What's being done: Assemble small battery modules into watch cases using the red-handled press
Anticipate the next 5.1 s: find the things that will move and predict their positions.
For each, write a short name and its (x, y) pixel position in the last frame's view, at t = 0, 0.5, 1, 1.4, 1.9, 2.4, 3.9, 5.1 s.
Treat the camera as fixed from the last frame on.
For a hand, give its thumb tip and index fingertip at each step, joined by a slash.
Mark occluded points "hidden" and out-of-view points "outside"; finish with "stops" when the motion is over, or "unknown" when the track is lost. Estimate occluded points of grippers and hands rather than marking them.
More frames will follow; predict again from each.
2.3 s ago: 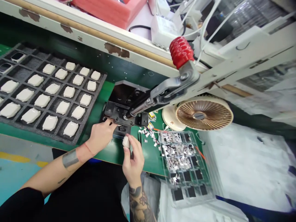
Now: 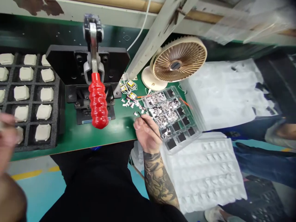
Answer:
black tweezers: (150, 127) (142, 138) (136, 140) (141, 137) (160, 122) (135, 115) (129, 117) (129, 117)
watch case with yellow battery: hidden (118, 129) (116, 129) (116, 128) (115, 127) (118, 130) (119, 136) hidden
right hand: (146, 125)/(141, 117) (132, 134)/(132, 131) (124, 135)/(124, 133) (131, 135)/(131, 132) (160, 121)/(153, 124) (132, 114)/(128, 110) (122, 132)/(121, 131) (196, 201)/(198, 195)

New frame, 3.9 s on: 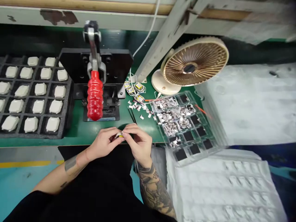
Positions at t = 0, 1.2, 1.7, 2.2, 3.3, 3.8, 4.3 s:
watch case with yellow battery: (120, 135) hidden (121, 129) (121, 132) (120, 131) (118, 127) (113, 133)
white watch back cover: hidden hidden outside hidden (120, 130) (118, 126) (113, 132)
right hand: (124, 133)/(123, 131) outside/(211, 220) outside (194, 199)/(205, 192) (124, 130)/(122, 131) (124, 123)/(126, 112) unknown

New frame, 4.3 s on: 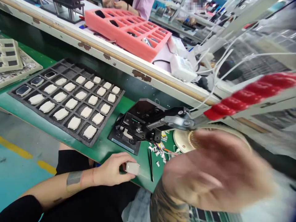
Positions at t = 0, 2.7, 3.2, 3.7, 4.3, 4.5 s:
red press handle: (250, 96) (161, 140) (150, 144) stops
black tweezers: (151, 163) (151, 163) (151, 163) (151, 163) (153, 183) (152, 182)
watch case with yellow battery: (50, 75) hidden (51, 72) (97, 130) (130, 154) (129, 154)
left hand: (133, 177)/(136, 166) (60, 80)/(57, 78) (55, 75)/(47, 76) (105, 142)/(106, 129) (131, 159)/(133, 151) (130, 159)/(132, 149)
right hand: (206, 178)/(239, 143) (140, 145)/(171, 143) (144, 156)/(147, 149) (156, 167)/(149, 159) (141, 167)/(143, 164) (140, 165)/(142, 163)

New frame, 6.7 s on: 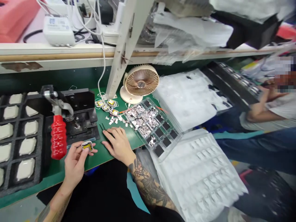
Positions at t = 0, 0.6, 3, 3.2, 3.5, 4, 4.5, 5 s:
watch case with yellow battery: (87, 146) (90, 150) hidden hidden hidden (114, 178) hidden hidden
right hand: (104, 143)/(102, 134) (136, 112)/(133, 112) (189, 174)/(184, 169) (189, 172)/(185, 167) (191, 176)/(187, 173) (185, 173)/(179, 161) (196, 188)/(185, 172) (187, 188)/(179, 171)

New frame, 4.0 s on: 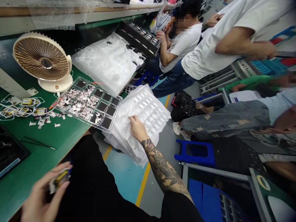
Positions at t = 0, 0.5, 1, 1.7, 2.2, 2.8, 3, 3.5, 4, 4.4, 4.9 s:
watch case with yellow battery: (61, 179) hidden hidden (121, 155) (107, 141) (92, 150) (86, 156) (56, 162) outside outside outside
white plastic parts tray: (141, 118) (141, 122) (147, 118) (152, 120) (153, 120) outside stops
white watch back cover: hidden hidden hidden hidden hidden hidden hidden (110, 132) outside outside outside
left hand: (64, 181)/(59, 171) (119, 130)/(115, 133) (116, 129)/(115, 131) (131, 147)/(126, 153) (113, 134)/(110, 138) (96, 150)/(95, 146) (89, 155)/(89, 148) (56, 161)/(59, 157) outside outside outside
right hand: (133, 124)/(128, 118) (142, 129)/(133, 123) (138, 133)/(130, 126) (151, 118)/(147, 114) (153, 125)/(150, 124) (118, 134)/(115, 132) (111, 130)/(111, 131) (109, 130)/(110, 124) outside outside outside

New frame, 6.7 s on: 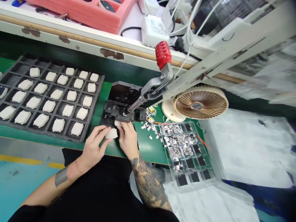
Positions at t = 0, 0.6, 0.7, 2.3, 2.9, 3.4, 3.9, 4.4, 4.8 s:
red press handle: (163, 55) (163, 55) (163, 55) hidden (135, 127) stops
black tweezers: (135, 133) (135, 133) (135, 133) (135, 133) (135, 133) (151, 144) (151, 151) (145, 146) (150, 150)
watch case with yellow battery: (118, 124) (134, 132) (129, 135) (9, 76) (22, 69) stops
watch case with yellow battery: (111, 133) (117, 121) (119, 122) hidden hidden hidden hidden hidden hidden
watch case with yellow battery: (2, 93) hidden hidden hidden hidden (64, 131) (98, 134) (123, 136) (124, 135)
white watch back cover: (118, 124) (134, 132) (129, 135) (9, 76) (22, 69) stops
white watch back cover: (111, 133) (117, 121) (119, 122) hidden hidden hidden hidden hidden hidden
left hand: (110, 138)/(112, 128) (115, 127)/(121, 123) (121, 134)/(125, 125) (6, 74)/(2, 68) (14, 91)/(6, 92) (68, 128)/(73, 127) (126, 141)/(126, 132) stops
right hand: (121, 127)/(116, 120) (134, 138)/(137, 129) (129, 140)/(130, 132) unknown

